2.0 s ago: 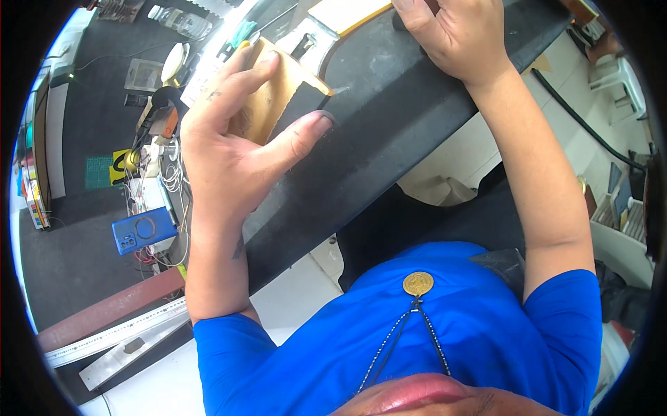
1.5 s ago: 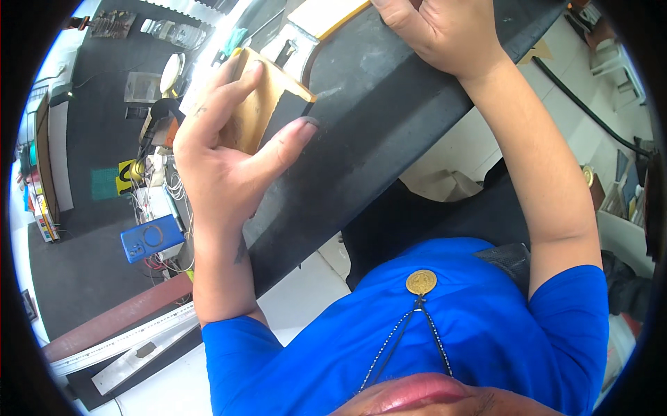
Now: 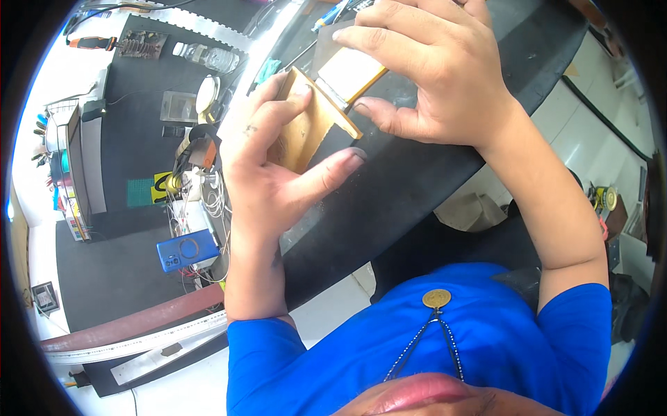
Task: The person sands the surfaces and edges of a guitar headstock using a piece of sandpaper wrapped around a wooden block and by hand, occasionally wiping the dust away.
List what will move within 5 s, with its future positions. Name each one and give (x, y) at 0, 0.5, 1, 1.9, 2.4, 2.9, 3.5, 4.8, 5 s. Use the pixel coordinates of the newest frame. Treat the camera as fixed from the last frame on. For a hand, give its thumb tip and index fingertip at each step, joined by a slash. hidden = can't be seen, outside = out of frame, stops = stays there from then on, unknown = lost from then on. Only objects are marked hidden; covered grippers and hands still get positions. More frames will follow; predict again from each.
wooden sanding block with sandpaper: (306, 125) (319, 140) (331, 147) (322, 124) (304, 110) (302, 109) (297, 111) (283, 113) (290, 116)
guitar with taped neck: (365, 62) (364, 70) (371, 65) (408, 23) (407, 20) (403, 21) (401, 21) (351, 58) (347, 57)
left hand: (353, 158)/(303, 91) (368, 179)/(314, 109) (368, 166)/(322, 113) (358, 146)/(309, 98) (344, 119)/(302, 85) (338, 120)/(297, 82) (343, 125)/(298, 83) (307, 116)/(276, 84) (324, 128)/(287, 86)
right hand: (363, 103)/(351, 36) (373, 98)/(363, 44) (365, 101)/(356, 37) (370, 89)/(353, 38) (370, 88)/(350, 34) (368, 86)/(350, 34) (353, 87)/(343, 30) (372, 78)/(354, 40) (367, 73)/(352, 36)

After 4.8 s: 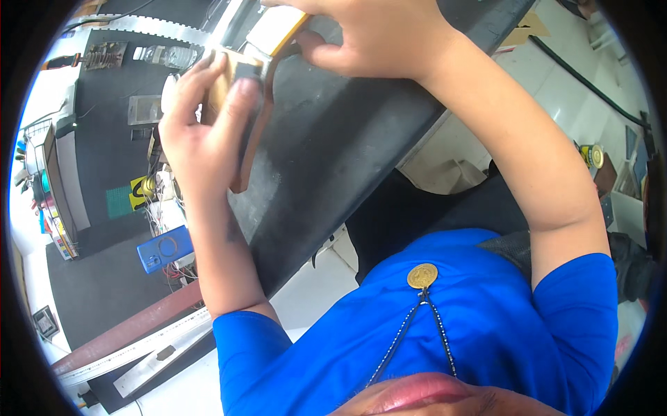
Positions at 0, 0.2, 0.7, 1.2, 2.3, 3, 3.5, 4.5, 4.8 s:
wooden sanding block with sandpaper: (229, 89) (233, 90) (245, 95) (240, 95) (269, 97) (276, 92) (291, 90) (232, 104) (235, 102)
guitar with taped neck: (283, 23) (280, 23) (282, 23) (286, 22) outside outside outside stops
left hand: (251, 88)/(223, 64) (265, 94)/(230, 63) (279, 109)/(238, 71) (268, 96)/(232, 74) (307, 112)/(257, 74) (304, 107)/(254, 71) (315, 107)/(261, 68) (293, 109)/(250, 82) (259, 103)/(227, 86)
right hand: (309, 39)/(283, 4) (303, 35)/(281, 1) (287, 37)/(277, 4) (284, 37)/outside (302, 40)/outside (315, 35)/(316, 16) (320, 36)/(322, 21) (314, 30)/(314, 17) (310, 36)/(300, 12)

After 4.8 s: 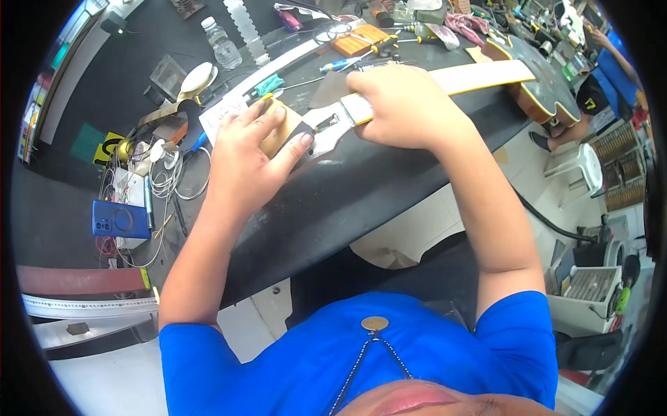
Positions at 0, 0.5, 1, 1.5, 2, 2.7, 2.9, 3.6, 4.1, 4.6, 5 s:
wooden sanding block with sandpaper: (281, 131) (312, 143) (281, 131) (261, 147) (308, 154) (282, 156) (314, 144) (294, 164) (278, 121) (249, 152) (259, 135)
guitar with taped neck: (432, 81) (445, 77) (446, 76) (443, 74) (418, 84) (414, 79) (425, 79) (415, 83) (409, 77) stops
left hand: (301, 143)/(280, 113) (327, 166)/(314, 125) (289, 157)/(281, 119) (272, 163)/(261, 130) (320, 178)/(307, 135) (294, 174)/(278, 137) (325, 173)/(311, 130) (306, 188)/(300, 141) (299, 148)/(292, 106) (279, 172)/(265, 133) (280, 156)/(266, 120)
right hand: (360, 118)/(362, 96) (376, 100)/(391, 91) (378, 101)/(383, 93) (382, 95)/(383, 91) (382, 97)/(397, 85) (376, 95)/(393, 84) (391, 94)/(394, 89) (394, 91)/(394, 84) (380, 90)/(390, 78) (389, 87)/(389, 81) (390, 86)/(389, 78)

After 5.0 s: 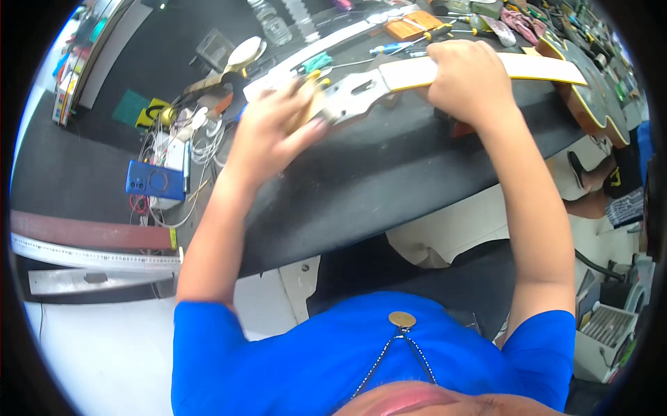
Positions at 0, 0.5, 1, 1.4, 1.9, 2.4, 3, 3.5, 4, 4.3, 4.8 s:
wooden sanding block with sandpaper: (304, 110) (331, 136) (340, 95) (339, 107) (349, 105) (334, 145) (322, 123) (330, 122) (328, 124) (331, 123) (332, 134)
guitar with taped neck: (459, 68) (464, 73) (459, 70) (460, 79) (456, 80) (457, 86) (461, 87) (476, 84) (480, 80) (481, 81) (477, 89)
red-brown neck rest block: (459, 127) (459, 127) (459, 127) (459, 127) (459, 127) (459, 127) (459, 127) (470, 119) (486, 129) (475, 127) (453, 126)
left hand: (323, 133)/(313, 96) (339, 164)/(331, 119) (353, 123)/(345, 91) (353, 134)/(342, 93) (368, 133)/(351, 94) (341, 166)/(333, 124) (339, 151)/(322, 102) (333, 156)/(328, 98) (332, 149)/(331, 91) (339, 153)/(335, 89) (333, 160)/(333, 110)
right hand: (441, 76)/(441, 69) (444, 79)/(448, 71) (443, 74)/(441, 68) (446, 91)/(451, 78) (457, 88)/(463, 75) (461, 92)/(461, 76) (460, 102)/(470, 55) (445, 132)/(482, 120) (506, 138)/(498, 101) (475, 147)/(491, 95) (489, 146)/(501, 130)

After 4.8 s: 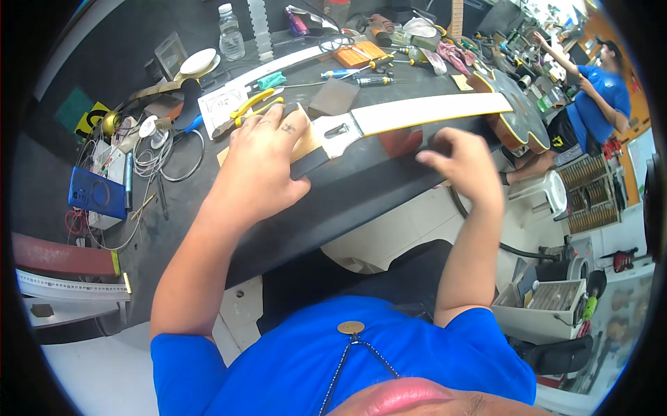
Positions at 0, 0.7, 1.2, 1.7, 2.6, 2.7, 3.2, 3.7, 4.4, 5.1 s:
wooden sanding block with sandpaper: (292, 146) (296, 142) (305, 142) (301, 168) (280, 163) (252, 142) (293, 158) (305, 133) (282, 149) (324, 118)
guitar with taped neck: (425, 109) (419, 107) (408, 109) (396, 109) (374, 111) (365, 106) (379, 109) (376, 109) (376, 107) (391, 101)
left hand: (290, 172)/(295, 123) (297, 166)/(297, 122) (320, 177)/(316, 122) (317, 207)/(308, 149) (292, 181)/(285, 139) (271, 155)/(259, 122) (309, 189)/(301, 140) (314, 165)/(308, 117) (296, 178)/(287, 133) (336, 150)/(328, 111)
right hand: (427, 157)/(436, 143) (409, 143)/(402, 111) (371, 121)/(391, 107) (383, 114)/(392, 113) (384, 114)/(388, 111) (382, 114)/(387, 112) (388, 114)/(393, 111) (386, 112)/(391, 110) (384, 112)/(387, 109) (389, 109)/(388, 103)

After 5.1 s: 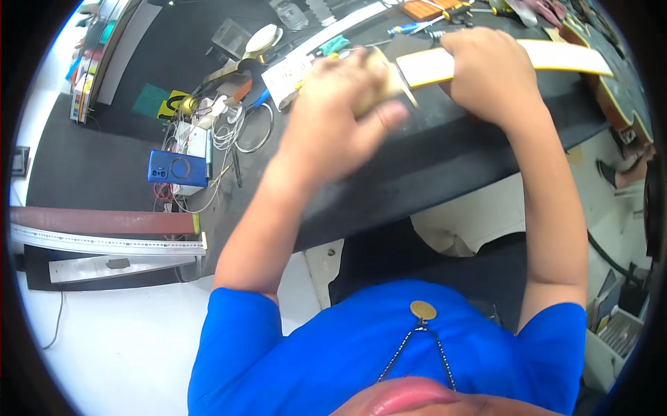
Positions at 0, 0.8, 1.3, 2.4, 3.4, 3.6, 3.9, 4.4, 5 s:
wooden sanding block with sandpaper: (373, 85) (273, 142) (255, 158) stops
guitar with taped neck: (464, 58) (489, 62) (492, 59) (488, 59) (492, 58) (493, 60) (496, 60) (499, 61) (441, 69)
left hand: (397, 120)/(382, 76) (291, 160)/(278, 127) (332, 167)/(290, 91) (350, 175)/(317, 102) (423, 147)/(377, 72) (442, 141)/(399, 66) (357, 191)/(346, 124) (339, 161)/(310, 104) (347, 161)/(320, 105)
right hand: (462, 67)/(461, 61) (468, 73)/(472, 60) (476, 75)/(477, 58) (465, 72)/(477, 60) (459, 73)/(465, 57) (464, 75)/(469, 56) (470, 76)/(473, 59) (470, 73)/(470, 58) (400, 151)/(371, 79)

